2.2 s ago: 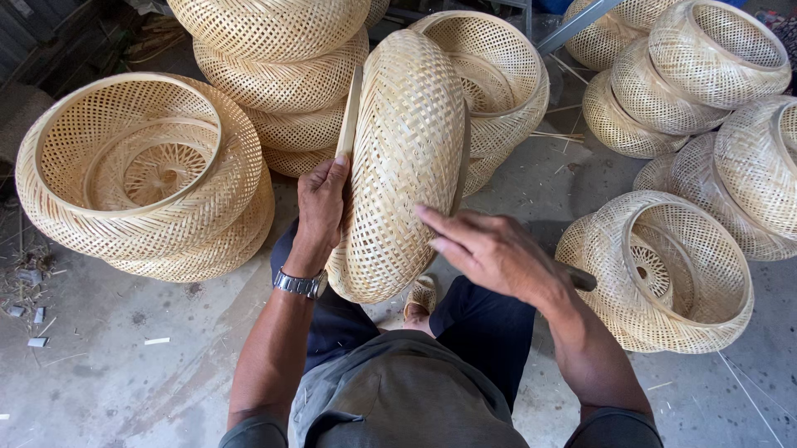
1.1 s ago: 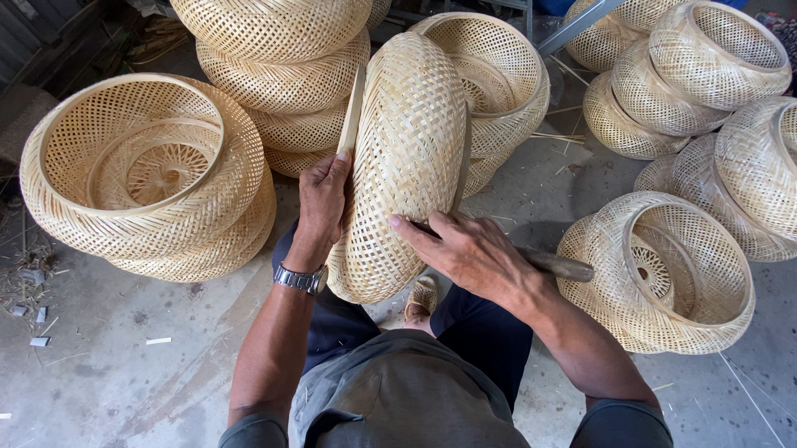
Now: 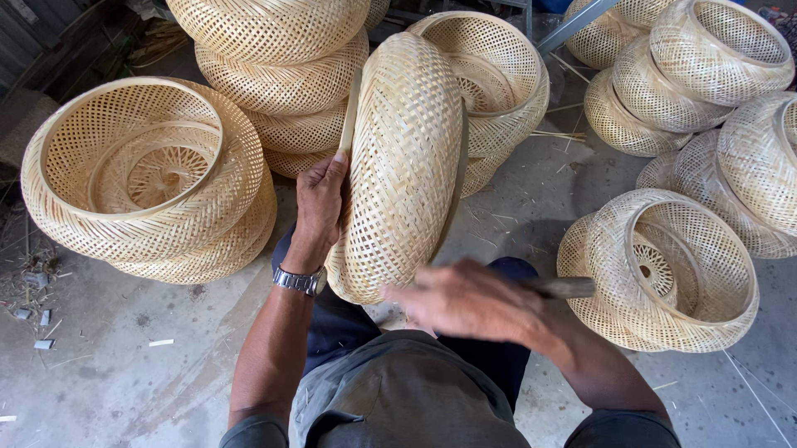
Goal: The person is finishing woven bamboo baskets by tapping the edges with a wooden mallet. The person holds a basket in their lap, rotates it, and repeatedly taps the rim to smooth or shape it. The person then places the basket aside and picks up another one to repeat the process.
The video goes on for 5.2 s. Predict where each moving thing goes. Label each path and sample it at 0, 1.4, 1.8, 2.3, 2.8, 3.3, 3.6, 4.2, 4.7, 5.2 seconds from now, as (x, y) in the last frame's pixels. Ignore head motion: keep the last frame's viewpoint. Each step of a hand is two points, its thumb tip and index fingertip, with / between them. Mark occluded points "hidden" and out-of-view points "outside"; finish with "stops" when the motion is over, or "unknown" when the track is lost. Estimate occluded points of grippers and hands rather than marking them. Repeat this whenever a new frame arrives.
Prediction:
knife with wooden handle: (513, 289) (497, 266) (501, 281) (498, 253) (509, 258) (497, 298) (492, 267) (499, 255) (503, 265) (475, 272)
left hand: (339, 155)/(358, 158) (346, 138)/(363, 146) (348, 141)/(366, 146) (346, 141)/(363, 145) (349, 141)/(366, 144) (335, 139)/(352, 147) (334, 138)/(350, 141) (340, 139)/(355, 140) (334, 139)/(349, 140) (325, 140)/(342, 143)
right hand: (409, 304)/(379, 292) (429, 249)/(392, 224) (421, 272)/(402, 245) (423, 247)/(408, 202) (427, 240)/(396, 208) (415, 314)/(389, 297) (418, 260)/(407, 216) (417, 247)/(391, 216) (434, 232)/(423, 202) (403, 262)/(395, 215)

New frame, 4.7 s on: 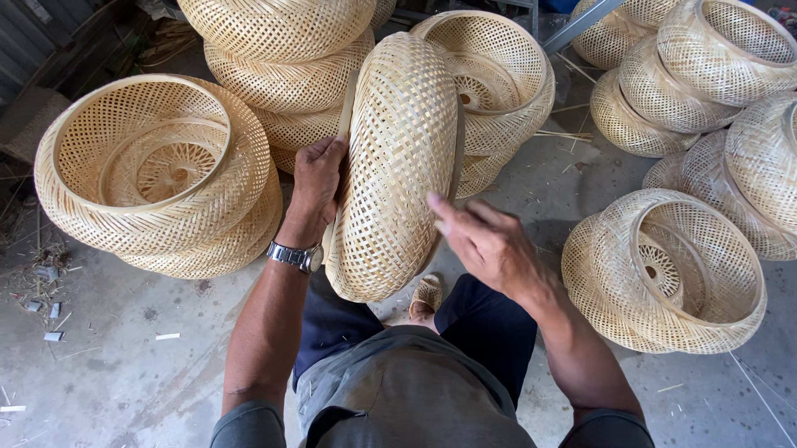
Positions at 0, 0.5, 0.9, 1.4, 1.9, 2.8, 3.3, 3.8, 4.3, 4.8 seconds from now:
round woven bamboo basket: (395, 165) (390, 164) (396, 166) (394, 166) (389, 158) (384, 156) (385, 157) (386, 157) (390, 157) (376, 152)
knife with wooden handle: (506, 264) (478, 270) (481, 255) (496, 258) (504, 247) (532, 241) (536, 240) (542, 234) (552, 215) (492, 232)
left hand: (340, 137)/(355, 139) (332, 138)/(349, 141) (340, 139)/(355, 142) (338, 141)/(355, 143) (340, 139)/(355, 141) (341, 144)/(357, 149) (343, 144)/(358, 153) (345, 145)/(360, 154) (350, 147)/(365, 154) (325, 139)/(340, 141)
right hand: (438, 230)/(428, 200) (406, 259)/(399, 212) (405, 251)/(386, 205) (420, 240)/(405, 204) (421, 236)/(409, 174) (425, 229)/(409, 166) (425, 228)/(411, 167) (427, 229)/(407, 170) (431, 216)/(406, 163) (426, 217)/(392, 195)

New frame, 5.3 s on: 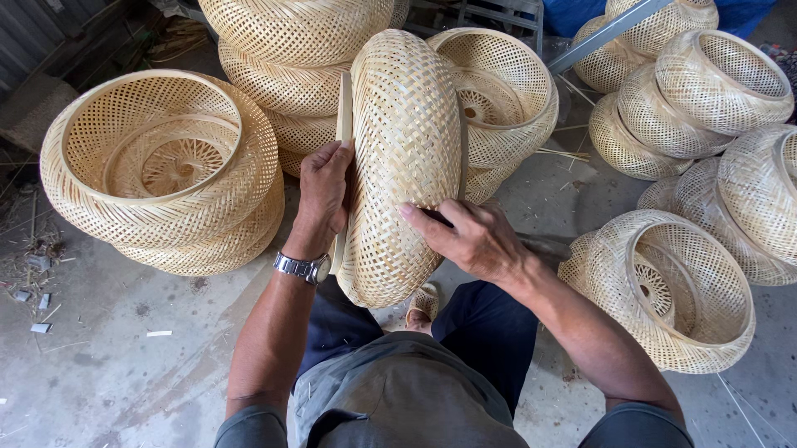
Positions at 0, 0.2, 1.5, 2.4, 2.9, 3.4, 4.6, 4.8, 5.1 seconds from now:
round woven bamboo basket: (401, 168) (402, 169) (390, 163) (391, 161) (389, 162) (392, 167) (377, 174) (374, 169) (370, 165)
knife with wooden handle: (497, 240) (495, 239) (492, 250) (508, 250) (511, 255) (493, 237) (497, 229) (500, 245) (463, 259)
left hand: (346, 143)/(360, 142) (347, 143)/(361, 144) (332, 137)/(348, 135) (333, 137)/(350, 134) (330, 137)/(346, 135) (332, 138)/(346, 136) (312, 146)/(328, 143) (306, 144)/(320, 141) (304, 133)/(318, 135)
right hand: (428, 229)/(405, 208) (427, 226)/(409, 205) (416, 245)/(397, 196) (416, 246)/(393, 199) (431, 234)/(389, 208) (413, 231)/(392, 208) (440, 208)/(441, 150) (459, 187)/(458, 153) (427, 220)/(433, 216)

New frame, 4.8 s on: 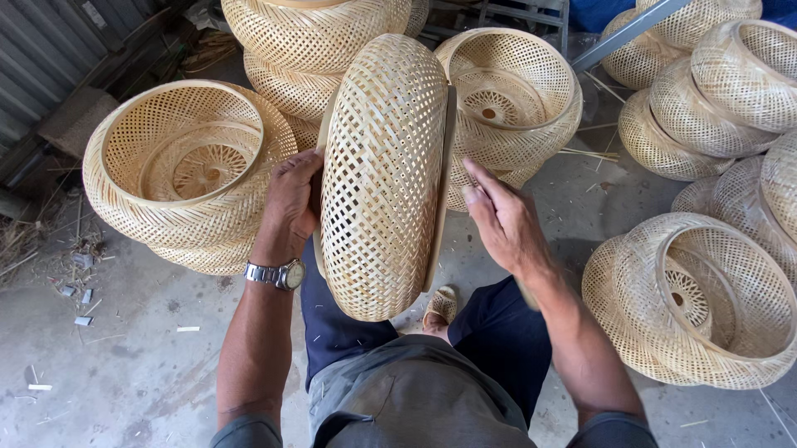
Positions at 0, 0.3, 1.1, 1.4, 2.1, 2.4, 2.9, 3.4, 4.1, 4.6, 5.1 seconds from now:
round woven bamboo basket: (385, 177) (380, 172) (405, 222) (416, 198) (412, 176) (413, 177) (412, 178) (412, 180) (405, 180) stops
knife with wooden handle: (511, 253) (473, 267) (482, 251) (515, 264) (521, 239) (513, 244) (516, 253) (502, 258) (529, 255) (505, 246) (509, 252)
left hand: (318, 153)/(332, 150) (317, 142)/(331, 144) (338, 207)/(361, 206) (352, 199)/(368, 202) (343, 181)/(362, 181) (346, 180)/(364, 180) (344, 181)/(363, 181) (343, 179)/(362, 180) (332, 177)/(350, 179) stops
right hand: (469, 195)/(468, 160) (437, 228)/(443, 223) (456, 199)/(462, 206) (494, 196)/(487, 194) (448, 231)/(449, 173) (441, 240)/(436, 181) (439, 247)/(431, 190) (431, 248)/(417, 213) (469, 215)/(469, 177) (430, 246)/(418, 191) (428, 249)/(405, 218)

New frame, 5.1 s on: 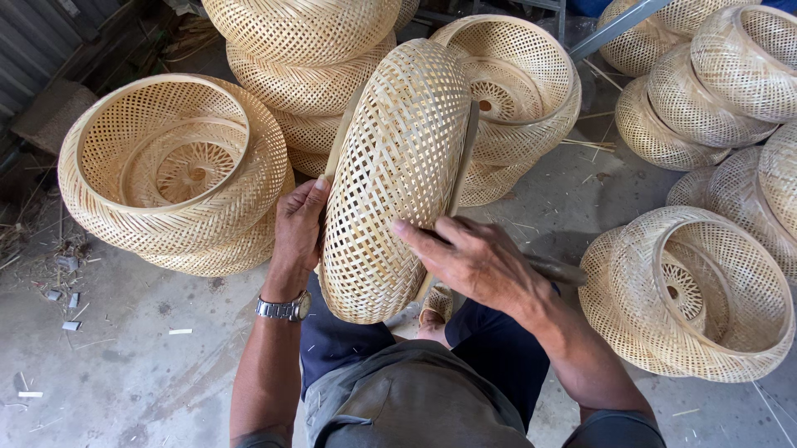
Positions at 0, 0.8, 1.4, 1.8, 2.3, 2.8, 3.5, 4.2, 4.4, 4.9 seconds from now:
round woven bamboo basket: (397, 180) (369, 166) (377, 171) (380, 172) (366, 167) (352, 156) (341, 156) (330, 149) (335, 143) (329, 126)
knife with wooden handle: (508, 258) (488, 265) (490, 242) (503, 241) (481, 297) (432, 308) (417, 308) (429, 305) (431, 304) (476, 299)
left hand: (321, 181)/(341, 181) (292, 173)/(312, 171) (300, 173)/(318, 166) (305, 173)/(322, 170) (288, 172)/(307, 170) (270, 178)/(289, 174) (264, 186)/(282, 179) (266, 199)/(286, 193) (266, 196)/(287, 189) (247, 174)/(271, 164)
right hand: (423, 254)/(398, 224) (436, 242)/(440, 192) (413, 245)/(387, 194) (418, 238)/(384, 209) (396, 312)/(371, 286) (391, 270)/(403, 207) (381, 263)/(397, 202) (391, 249)/(392, 213) (401, 252)/(404, 220) (457, 240)/(471, 206)

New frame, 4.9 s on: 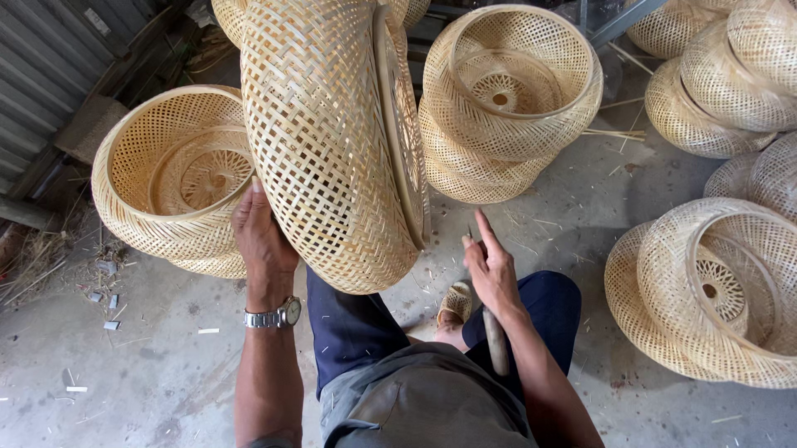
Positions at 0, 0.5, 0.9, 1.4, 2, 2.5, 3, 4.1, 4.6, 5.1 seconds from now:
round woven bamboo basket: (334, 131) (356, 117) (368, 128) (374, 126) (380, 122) (396, 135) (392, 146) (393, 155) (389, 157) (398, 159)
knife with wooden handle: (487, 301) (471, 274) (471, 281) (513, 260) (472, 293) (506, 256) (512, 247) (497, 260) (534, 229) (509, 250)
left hand: (256, 181)/(279, 170) (261, 149)/(282, 144) (269, 150)/(293, 145) (280, 142)/(302, 139) (282, 144)/(303, 138) (315, 144)/(337, 142) (319, 151)/(341, 158) (319, 153)/(341, 153) (316, 155)/(337, 153) (326, 156)/(348, 155)
right hand: (467, 241)/(480, 206) (411, 258)/(406, 200) (400, 261)/(378, 217) (462, 200)/(471, 168) (430, 266)/(439, 210) (425, 248)/(418, 181) (421, 238)/(408, 172) (409, 235)/(392, 204) (474, 184)/(466, 144) (420, 239)/(403, 180)

